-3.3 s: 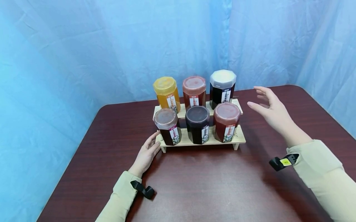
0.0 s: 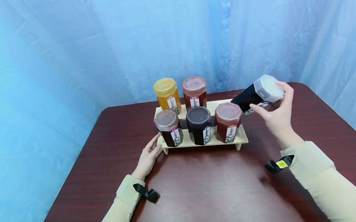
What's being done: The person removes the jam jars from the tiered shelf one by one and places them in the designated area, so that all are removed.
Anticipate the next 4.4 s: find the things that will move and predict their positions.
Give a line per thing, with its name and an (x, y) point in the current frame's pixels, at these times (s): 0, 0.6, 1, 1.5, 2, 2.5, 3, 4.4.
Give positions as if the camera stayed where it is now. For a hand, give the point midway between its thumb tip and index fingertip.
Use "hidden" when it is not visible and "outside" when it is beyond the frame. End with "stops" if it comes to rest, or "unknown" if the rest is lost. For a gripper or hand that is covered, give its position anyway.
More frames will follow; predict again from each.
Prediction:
black jam jar with white lid: (258, 94) (279, 111) (291, 117) (298, 117) (301, 116) (306, 110) (308, 107) (312, 104)
right hand: (265, 94) (286, 106) (298, 112) (304, 111) (305, 113) (313, 104) (315, 101) (321, 96)

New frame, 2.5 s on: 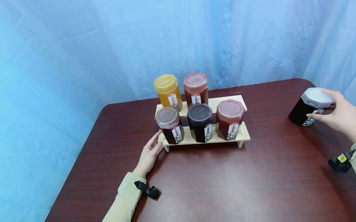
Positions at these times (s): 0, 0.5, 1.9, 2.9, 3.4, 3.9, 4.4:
black jam jar with white lid: (310, 107) (313, 104) (316, 101) stops
right hand: (317, 101) (320, 97) (325, 93) (303, 107) (277, 110) (261, 103) (248, 89)

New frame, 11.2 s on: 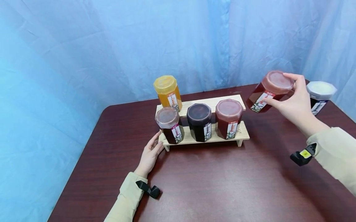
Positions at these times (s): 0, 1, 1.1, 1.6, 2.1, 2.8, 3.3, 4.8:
red jam jar: (269, 91) (274, 111) (274, 112) (275, 112) (276, 112) (278, 107) (280, 103) (284, 101)
right hand: (274, 86) (279, 106) (279, 107) (279, 109) (280, 109) (283, 103) (285, 100) (287, 98)

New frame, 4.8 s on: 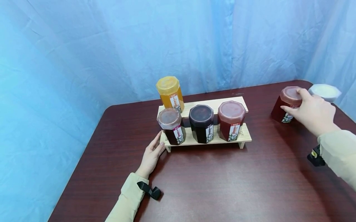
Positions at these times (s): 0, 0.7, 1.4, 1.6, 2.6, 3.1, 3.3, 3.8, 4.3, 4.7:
right hand: (290, 100) (292, 101) (283, 110) (277, 110) (259, 96) (244, 90) (238, 91) (207, 93) (189, 93) (178, 93)

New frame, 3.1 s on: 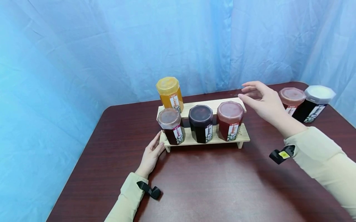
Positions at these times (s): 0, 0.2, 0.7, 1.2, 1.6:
right hand: (242, 91) (237, 92) (207, 93) (188, 93) (177, 93)

